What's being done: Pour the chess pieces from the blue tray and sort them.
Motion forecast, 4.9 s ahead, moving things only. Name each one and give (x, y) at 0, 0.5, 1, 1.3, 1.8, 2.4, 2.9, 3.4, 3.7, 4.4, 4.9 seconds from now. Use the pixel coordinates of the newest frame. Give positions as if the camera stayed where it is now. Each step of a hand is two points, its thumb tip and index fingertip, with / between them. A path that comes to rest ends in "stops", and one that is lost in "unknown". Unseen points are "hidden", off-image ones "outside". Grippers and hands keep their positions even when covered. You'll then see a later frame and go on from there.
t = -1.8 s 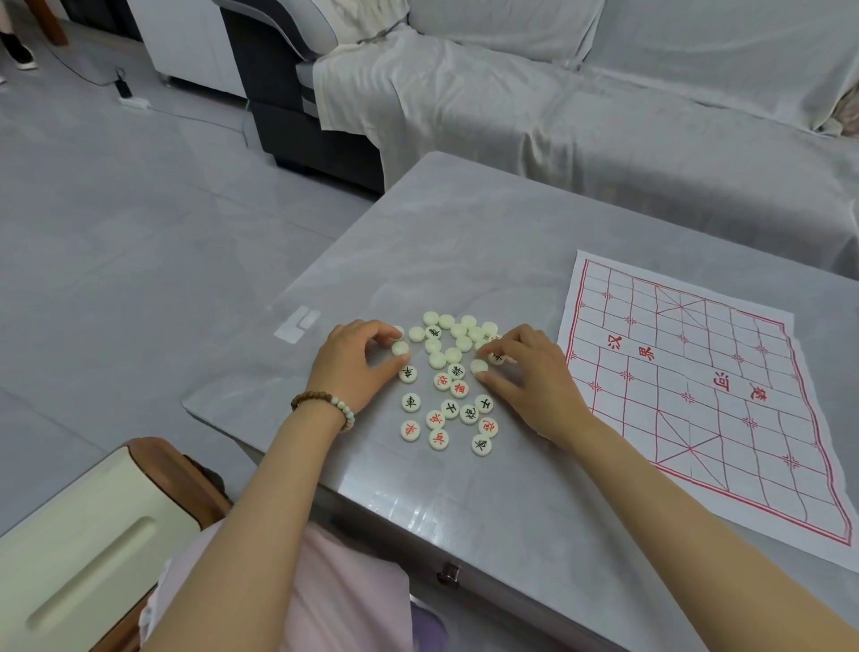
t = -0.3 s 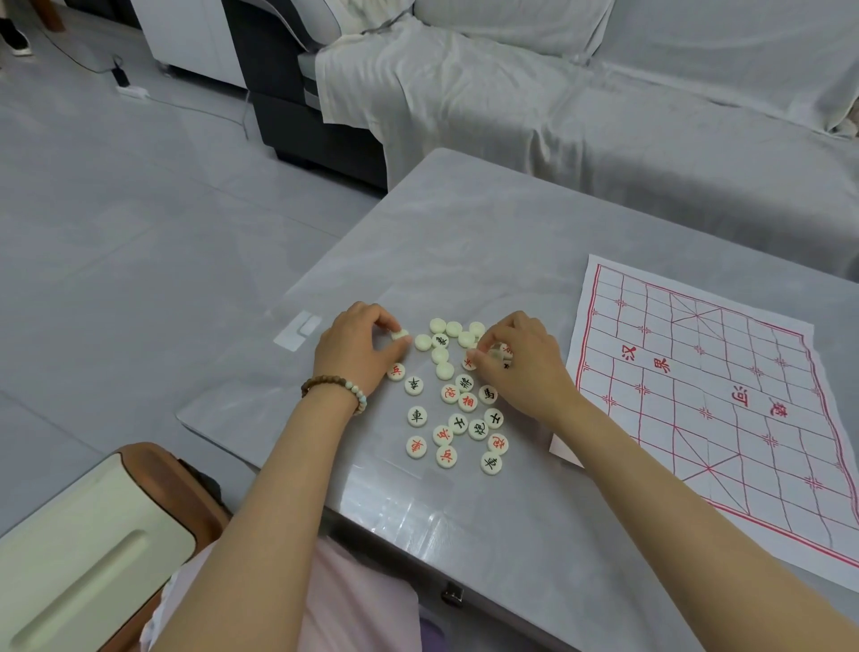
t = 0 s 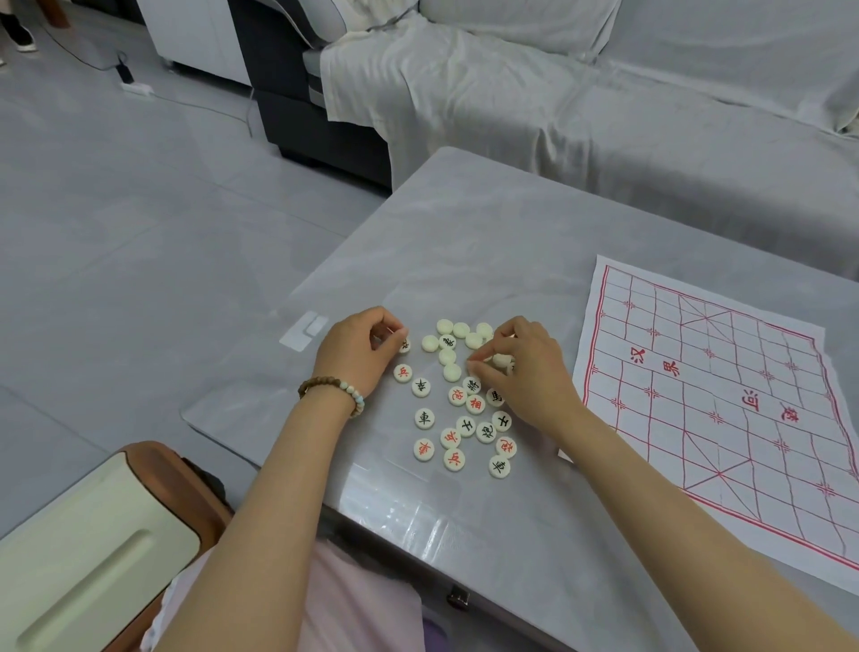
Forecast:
left hand: (403, 329)/(401, 334) (435, 341)/(431, 332) (430, 331)/(418, 344) (413, 323)/(406, 327) (440, 320)/(453, 313) (434, 307)/(431, 309) (476, 337)/(479, 325) (477, 330)/(467, 330) (472, 328)/(459, 329) (491, 348)/(489, 339) (480, 335)/(471, 332)
right hand: (470, 360)/(467, 358) (436, 371)/(458, 362) (448, 350)/(463, 351) (434, 355)/(450, 349) (470, 324)/(462, 314) (485, 308)/(480, 306) (488, 311)/(485, 317) (507, 332)/(501, 325) (506, 321)/(506, 323) (493, 337)/(490, 329) (501, 306)/(502, 315)

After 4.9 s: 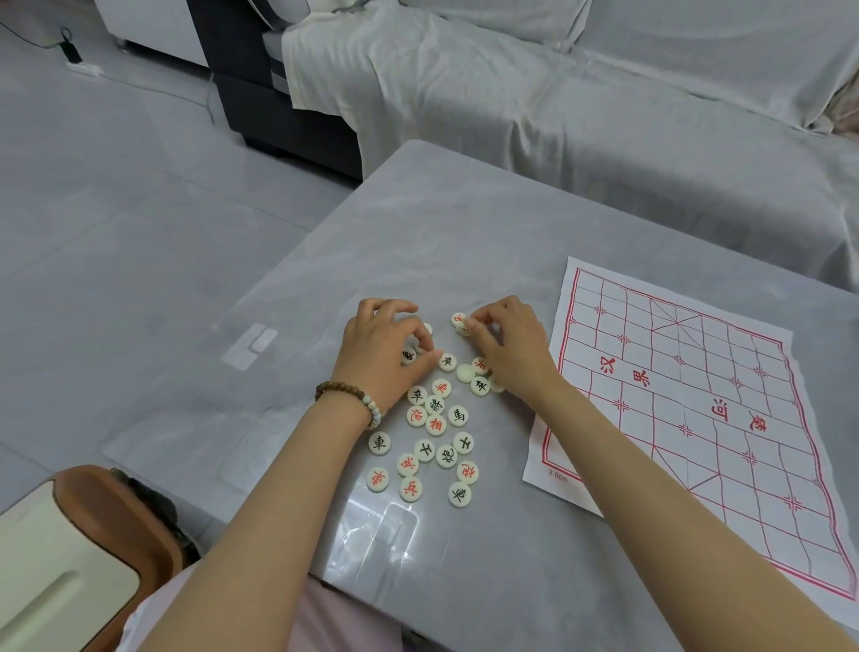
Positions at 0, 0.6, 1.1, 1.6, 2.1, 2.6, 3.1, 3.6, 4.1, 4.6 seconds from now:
left hand: (442, 348)/(433, 344) (472, 376)/(472, 358) (468, 358)/(455, 363) (451, 368)/(457, 336) (407, 374)/(417, 335) (406, 348)/(408, 317) (431, 348)/(442, 330) (382, 343)/(393, 316) (359, 344)/(378, 333) (393, 353)/(405, 326)
right hand: (466, 315)/(467, 324) (495, 353)/(491, 351) (502, 364)/(509, 369) (491, 437)/(480, 382) (441, 421)/(435, 375) (454, 343)/(454, 309) (465, 377)/(457, 341) (448, 342)/(448, 306) (406, 399)/(380, 376) (437, 296)/(435, 278)

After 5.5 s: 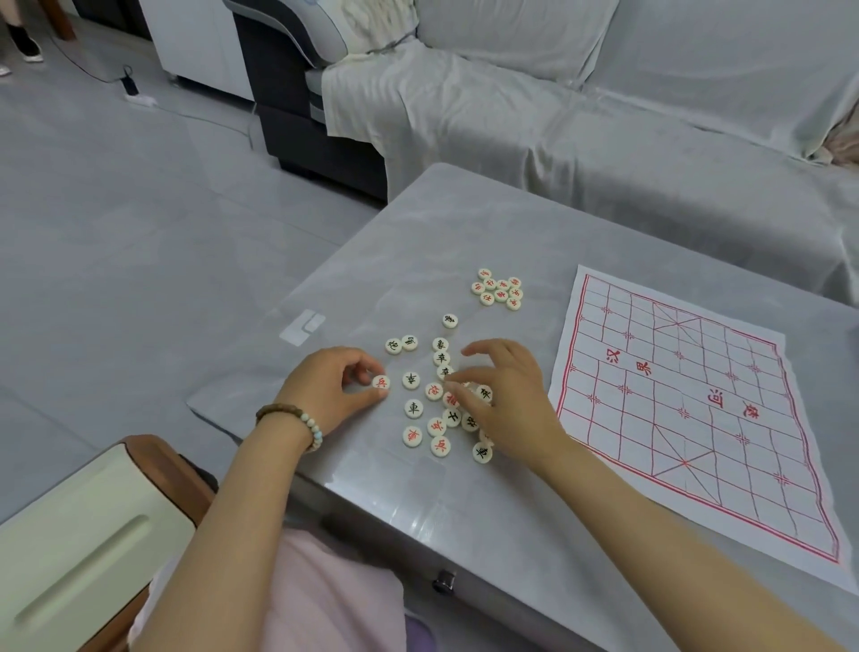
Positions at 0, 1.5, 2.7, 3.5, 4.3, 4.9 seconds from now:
red-character chess piece: (381, 384) (455, 300) stops
left hand: (389, 389)/(385, 376) (442, 370)/(453, 345) (440, 361)/(438, 323) (441, 488)/(431, 433) (406, 369)/(398, 321) (469, 419)/(470, 360)
right hand: (447, 381)/(445, 375) (492, 406)/(476, 375) (479, 349)/(476, 323) (479, 460)/(457, 402) (436, 435)/(435, 386) (483, 318)/(477, 297)

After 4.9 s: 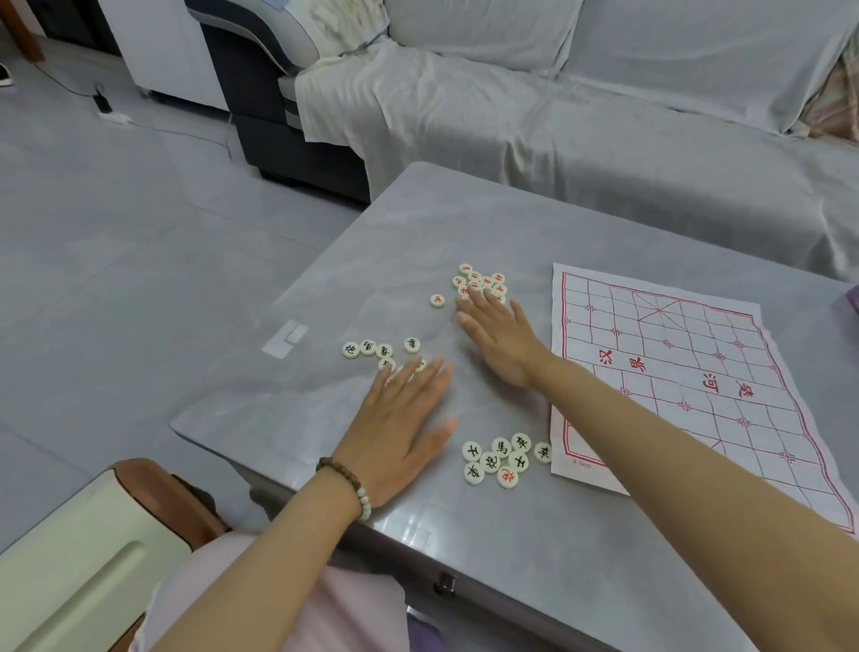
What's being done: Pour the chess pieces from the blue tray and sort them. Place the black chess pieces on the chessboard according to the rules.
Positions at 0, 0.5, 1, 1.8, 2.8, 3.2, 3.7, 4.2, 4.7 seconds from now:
red-character chess piece: (507, 476) (511, 479) (501, 455) (478, 349) (478, 349) (478, 349) (478, 349) hidden hidden
left hand: (456, 421)/(455, 361) (499, 458)/(493, 412) (447, 406)/(425, 352) (412, 380)/(394, 341) (370, 343)/(372, 320) (458, 384)/(428, 332) (473, 372)/(436, 323) (424, 306)/(427, 294) (418, 302)/(428, 299)
right hand: (467, 317)/(461, 295) (511, 492)/(511, 468) (492, 445)/(494, 431) (535, 441)/(545, 384) (394, 350)/(399, 321) (568, 396)/(559, 351) (574, 397)/(587, 359) (456, 319)/(455, 287) (431, 284)/(432, 259)

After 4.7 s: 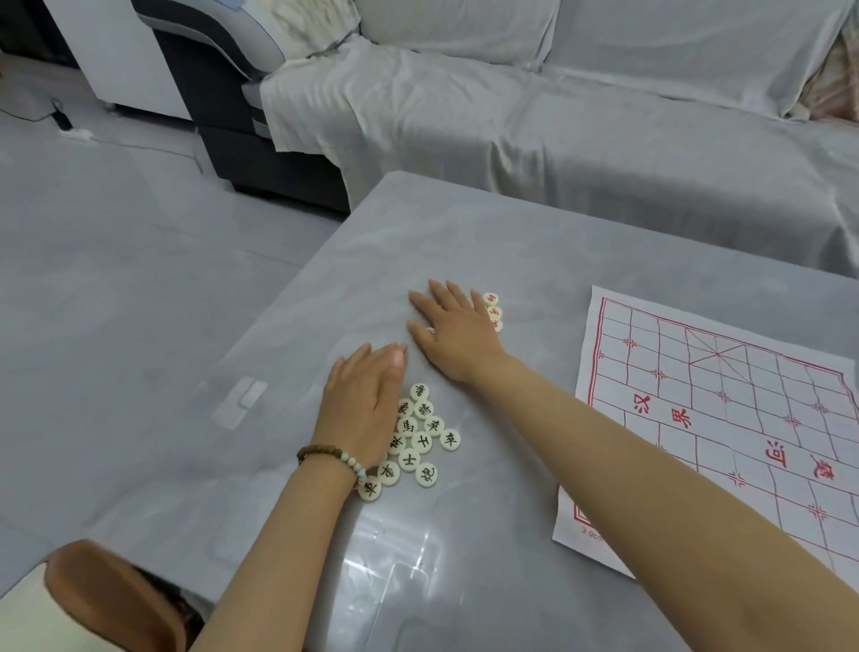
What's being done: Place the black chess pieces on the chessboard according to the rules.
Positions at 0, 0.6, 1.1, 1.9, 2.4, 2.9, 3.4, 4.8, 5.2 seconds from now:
bunch of red-character chess pieces: (476, 312) (495, 307) (516, 330) stops
pair of black-character chess pieces: hidden hidden hidden hidden hidden (458, 518) (448, 557) hidden (718, 507)
pair of black-character chess pieces: hidden hidden hidden hidden hidden (507, 505) (513, 542) (727, 509) (790, 527)
left hand: (394, 351)/(409, 340) (463, 453)/(456, 385) (522, 447)/(521, 409) (502, 433)/(490, 392) (461, 516)/(439, 440) (478, 546)/(465, 492) (479, 585)/(469, 541) (674, 484)/(642, 421) (492, 539)/(453, 420)
right hand: (412, 319)/(413, 287) (459, 308)/(462, 286) (537, 338)/(537, 309) (587, 427)/(583, 385) (506, 488)/(492, 434) (489, 523)/(479, 486) (502, 556)/(489, 525) (721, 513)/(710, 473) (516, 512)/(496, 447)

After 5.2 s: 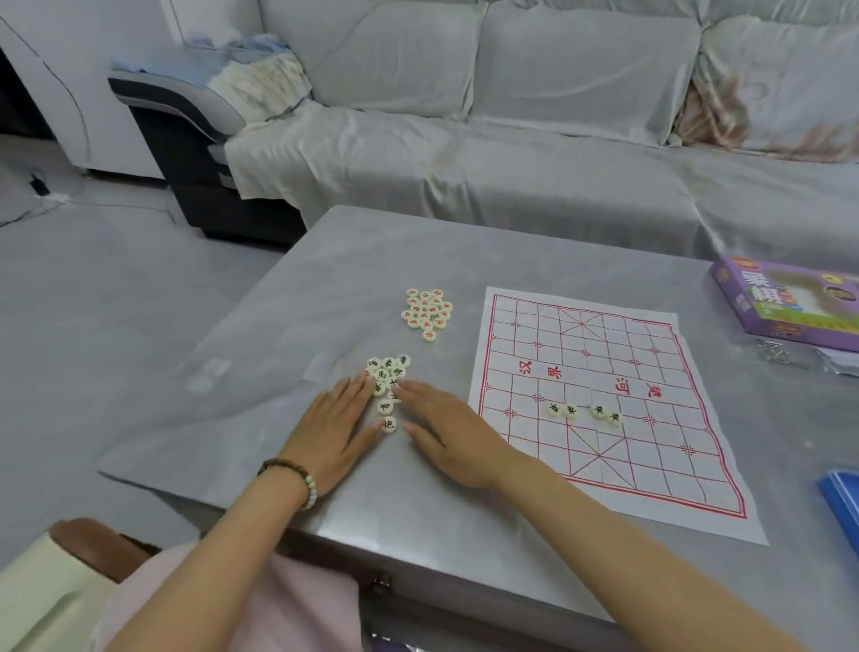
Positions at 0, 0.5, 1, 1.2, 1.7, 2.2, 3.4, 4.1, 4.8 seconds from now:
pair of black-character chess pieces: hidden hidden (358, 430) (360, 426) (540, 421) (564, 436) stops
pair of black-character chess pieces: hidden hidden (423, 428) (423, 429) (608, 422) (616, 446) stops
pair of black-character chess pieces: hidden hidden hidden hidden (373, 375) (373, 375) (350, 415) (399, 404) (520, 414)
pair of black-character chess pieces: hidden hidden hidden hidden hidden hidden (400, 380) (463, 407) (680, 440)
left hand: (382, 423)/(370, 370) (366, 435)/(372, 400) (371, 432)/(376, 416) (372, 432)/(376, 416) (550, 423)/(549, 400) (560, 418)/(554, 394) (361, 427)/(371, 387) (409, 409)/(412, 378) (527, 415)/(526, 382)
right hand: (410, 419)/(397, 380) (412, 422)/(385, 396) (410, 429)/(407, 417) (412, 434)/(407, 420) (598, 426)/(589, 406) (604, 440)/(599, 412) (421, 394)/(399, 370) (453, 411)/(446, 398) (647, 437)/(641, 416)

